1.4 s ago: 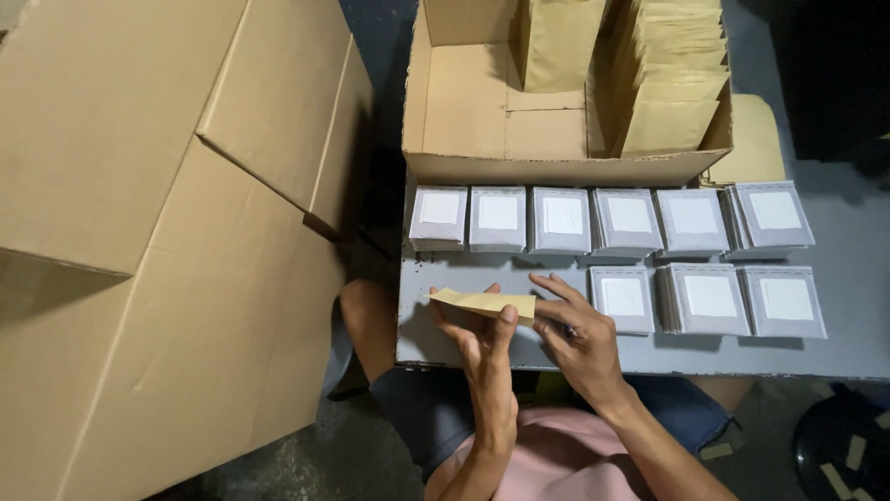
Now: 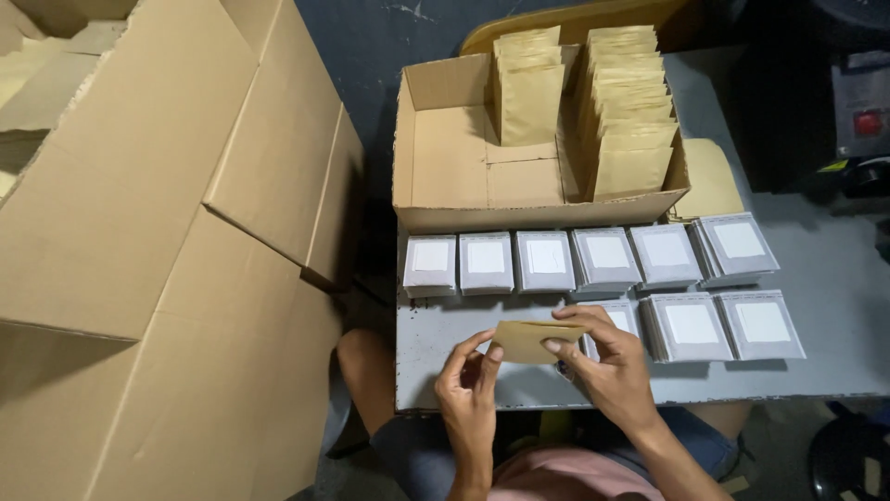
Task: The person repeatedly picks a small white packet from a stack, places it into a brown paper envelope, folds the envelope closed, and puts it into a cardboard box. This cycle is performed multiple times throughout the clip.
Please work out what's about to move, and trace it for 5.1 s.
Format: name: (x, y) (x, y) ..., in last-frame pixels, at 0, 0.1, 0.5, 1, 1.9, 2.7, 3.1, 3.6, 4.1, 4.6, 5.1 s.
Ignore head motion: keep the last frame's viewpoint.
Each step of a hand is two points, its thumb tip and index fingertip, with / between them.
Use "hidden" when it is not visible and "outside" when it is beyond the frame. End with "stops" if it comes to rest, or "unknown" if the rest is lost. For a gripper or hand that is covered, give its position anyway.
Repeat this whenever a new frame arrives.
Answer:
brown paper envelope: (537, 341) (532, 348) (528, 355) (570, 270) (528, 129) (529, 113) stops
brown paper envelope: (709, 178) (709, 178) (709, 178) (709, 178) (709, 178) (709, 178) (709, 178) (709, 178) (712, 171) (734, 158) (762, 209)
left hand: (503, 353)/(494, 336) (500, 350)/(493, 342) (495, 350)/(491, 348) (527, 281)/(529, 268) (499, 112)/(497, 110) (495, 112)/(496, 93) (502, 131)/(499, 114) (491, 233)/(484, 214) (469, 345)/(460, 332) (468, 353)/(461, 339) (491, 349)/(479, 335)
right hand: (552, 352)/(549, 330) (544, 358)/(543, 340) (543, 365)/(541, 350) (609, 282)/(594, 263) (562, 99)/(560, 87) (558, 72)/(555, 63) (628, 65)/(622, 40) (736, 181)/(749, 142) (700, 211)/(743, 156) (768, 147)/(770, 133) (760, 266)/(809, 219)

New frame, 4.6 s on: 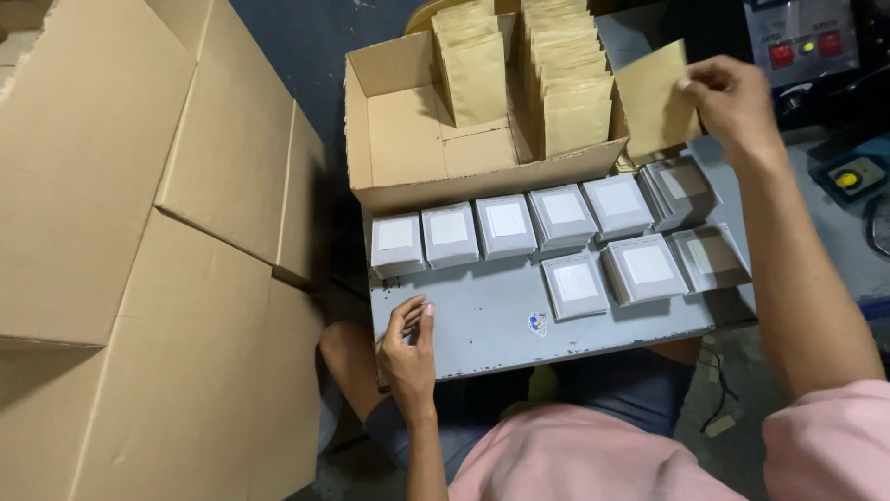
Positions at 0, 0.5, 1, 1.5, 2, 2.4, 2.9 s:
brown paper envelope: (656, 100) (669, 131) (484, 283) (494, 310) (448, 303) (426, 308) (430, 315)
left hand: (432, 311)/(425, 300) (453, 304)/(442, 294) (454, 311)/(461, 314) (432, 327)/(447, 302) (409, 320)/(378, 303) (389, 317)/(372, 306) (414, 321)/(381, 305)
right hand: (685, 86)/(686, 74) (676, 186)/(713, 139) (532, 280)/(536, 267) (532, 286)/(531, 287) (499, 302)/(515, 266) (481, 307)/(486, 290) (473, 312)/(488, 295)

